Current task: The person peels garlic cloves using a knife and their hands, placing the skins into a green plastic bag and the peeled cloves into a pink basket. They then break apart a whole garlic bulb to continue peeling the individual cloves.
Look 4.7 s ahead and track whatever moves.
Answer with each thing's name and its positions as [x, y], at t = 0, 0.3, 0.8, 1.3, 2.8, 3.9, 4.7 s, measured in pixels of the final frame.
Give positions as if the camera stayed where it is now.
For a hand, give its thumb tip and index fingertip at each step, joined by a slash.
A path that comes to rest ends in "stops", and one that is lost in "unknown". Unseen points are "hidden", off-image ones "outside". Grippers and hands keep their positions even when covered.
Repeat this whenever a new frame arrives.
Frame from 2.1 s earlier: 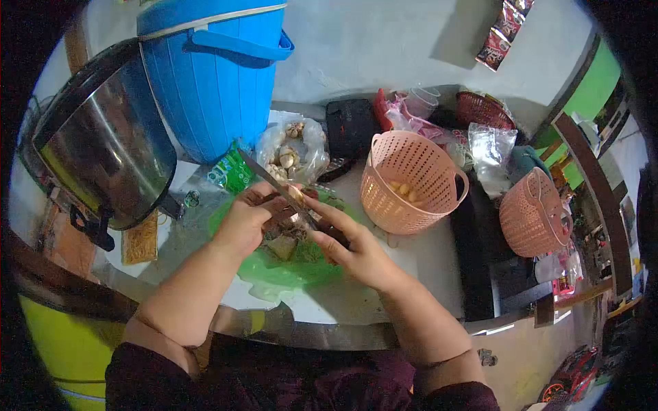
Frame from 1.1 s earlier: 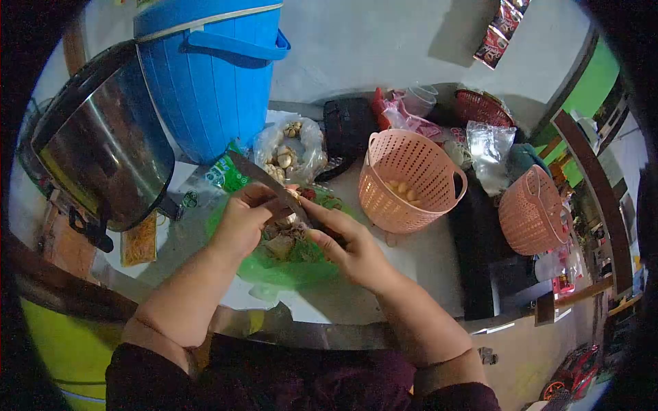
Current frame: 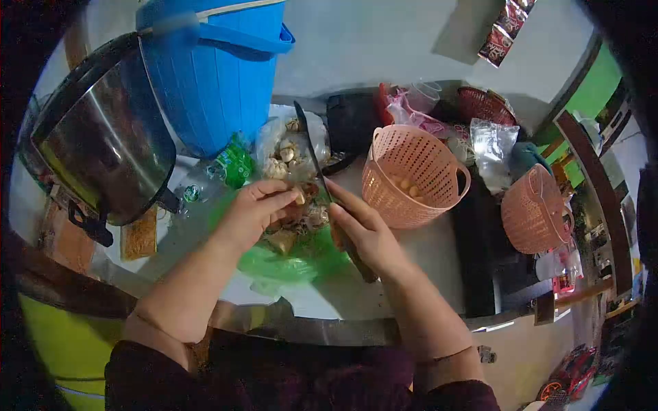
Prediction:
large kitchen knife: [327, 192] [304, 197] [301, 200] [301, 198] [299, 203] [312, 194] [322, 193]
left hand: [289, 195]/[298, 189] [285, 195]/[290, 187] [291, 199]/[294, 187] [292, 197]/[295, 190] [288, 199]/[293, 185] [295, 208]/[301, 196] [288, 196]/[294, 187]
right hand: [332, 213]/[327, 186] [319, 223]/[315, 197] [315, 230]/[308, 192] [315, 230]/[308, 191] [312, 235]/[308, 194] [324, 222]/[324, 185] [328, 216]/[326, 186]

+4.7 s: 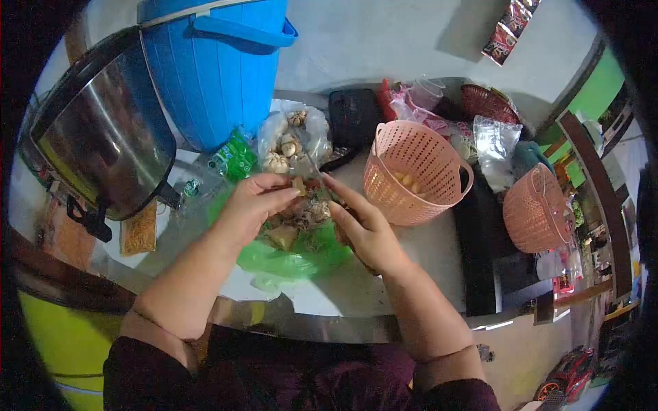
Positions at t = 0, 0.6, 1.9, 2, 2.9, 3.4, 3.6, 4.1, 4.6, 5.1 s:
large kitchen knife: [324, 188] [306, 194] [299, 199] [298, 198] [300, 199] [301, 196] [300, 196] [308, 197] stops
right hand: [330, 211]/[328, 181] [321, 222]/[319, 194] [316, 228]/[312, 189] [316, 228]/[311, 189] [316, 229]/[312, 191] [317, 228]/[311, 191] [318, 228]/[311, 191] [321, 223]/[311, 191] stops

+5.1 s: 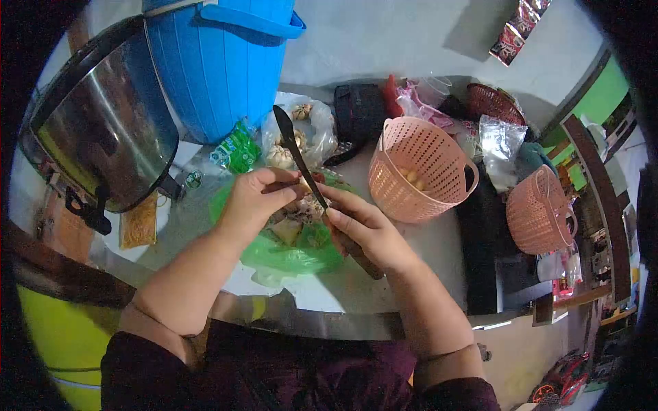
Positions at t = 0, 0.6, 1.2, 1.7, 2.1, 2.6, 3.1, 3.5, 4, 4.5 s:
large kitchen knife: [315, 190] [315, 189] [318, 190] [332, 183] [327, 187] [303, 195] [299, 197] [299, 197] [305, 194] [318, 190]
garlic clove: [305, 184] [306, 185] [311, 192] [310, 192] [297, 173] [303, 175] [304, 178] stops
left hand: [294, 192]/[298, 176] [296, 192]/[299, 177] [298, 202]/[300, 186] [306, 201]/[309, 186] [293, 179]/[294, 170] [287, 181]/[298, 168] [287, 181]/[301, 172] [289, 183]/[302, 175] [285, 191]/[299, 176] [290, 187]/[298, 175]
right hand: [330, 216]/[318, 190] [330, 214]/[318, 191] [331, 214]/[324, 182] [342, 202]/[333, 180] [338, 203]/[329, 188] [322, 223]/[324, 177] [322, 226]/[319, 181] [321, 226]/[318, 180] [322, 222]/[317, 180] [335, 213]/[320, 190]

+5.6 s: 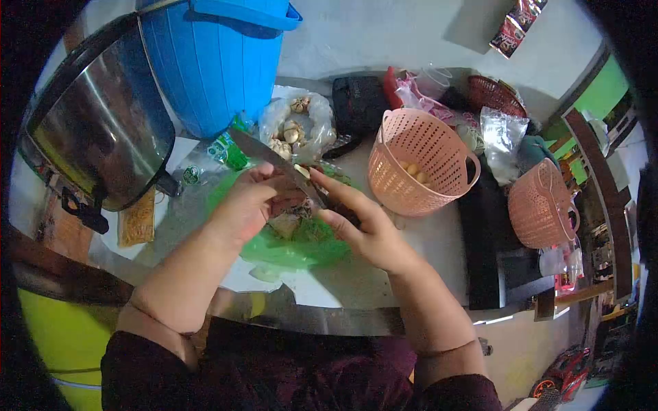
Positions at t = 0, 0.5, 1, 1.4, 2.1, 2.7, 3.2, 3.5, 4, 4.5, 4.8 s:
large kitchen knife: [306, 188] [314, 180] [329, 178] [309, 187] [329, 177] [324, 180] [312, 186] [317, 183] [405, 160] [389, 161] [357, 177]
left hand: [283, 180]/[296, 171] [284, 178]/[297, 168] [290, 176]/[295, 163] [290, 181]/[278, 183] [295, 179]/[301, 167] [283, 168]/[292, 156] [300, 190]/[307, 150] [297, 183]/[307, 153] [306, 194]/[312, 157] [297, 184]/[306, 157] [286, 175]/[282, 176]
right hand: [322, 218]/[316, 176] [332, 210]/[316, 180] [343, 199]/[325, 178] [325, 216]/[315, 176] [343, 199]/[325, 177] [340, 200]/[326, 170] [328, 212]/[316, 180] [334, 207]/[320, 176] [401, 169]/[419, 138] [391, 172]/[396, 142] [351, 186]/[359, 157]

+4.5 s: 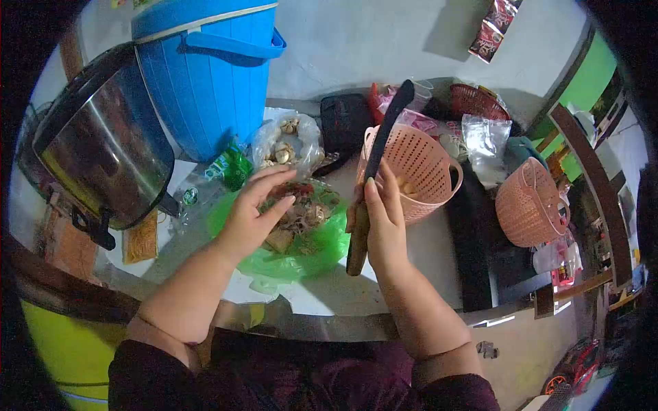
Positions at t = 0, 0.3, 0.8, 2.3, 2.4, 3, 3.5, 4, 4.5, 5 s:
large kitchen knife: [369, 176] [341, 193] [324, 202] stops
garlic bulb: hidden hidden [283, 213] [302, 213] [303, 212] [307, 201] [306, 205] [305, 206] [305, 212] [307, 214]
left hand: [287, 202]/[294, 177] [277, 194]/[274, 195] [280, 225]/[288, 203] [293, 232]/[302, 200] [294, 230]/[304, 195] [301, 216]/[303, 182] [302, 220]/[306, 184] [299, 222]/[307, 182] [305, 230]/[310, 187] [303, 231]/[311, 193]
right hand: [370, 186]/[375, 157] [336, 201]/[343, 173] [334, 223]/[335, 185] [307, 231]/[311, 198] [308, 228]/[314, 195] [317, 220]/[314, 197] [326, 219]/[320, 200] [322, 222]/[319, 202] [321, 229]/[318, 208] [317, 233]/[317, 208]

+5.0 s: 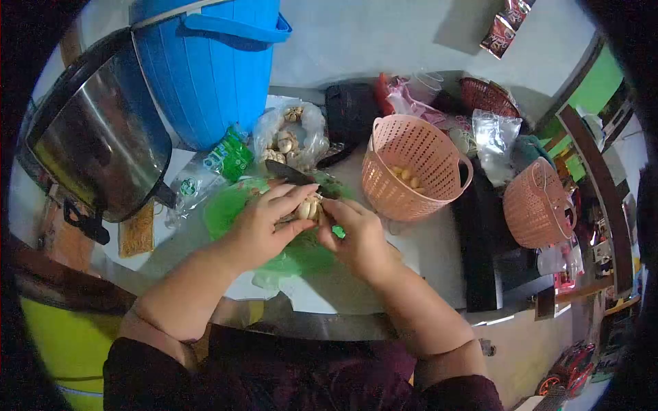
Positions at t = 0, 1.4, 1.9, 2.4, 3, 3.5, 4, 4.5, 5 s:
garlic bulb: [311, 208] [306, 218] [305, 219] [307, 217] [299, 195] [299, 195] [304, 197] [314, 199] [312, 209]
left hand: [306, 226]/[315, 185] [297, 209]/[307, 202] [295, 207]/[305, 207] [297, 207]/[309, 210] [297, 194]/[302, 179] [297, 205]/[304, 177] [297, 202]/[304, 181] [308, 207]/[311, 199] [306, 209]/[300, 211]
right hand: [321, 228]/[322, 202] [305, 239]/[307, 199] [303, 241]/[304, 202] [305, 240]/[308, 199] [328, 204]/[322, 183] [333, 199]/[328, 184] [320, 207]/[322, 186] [319, 210]/[325, 186] [312, 215]/[314, 199]

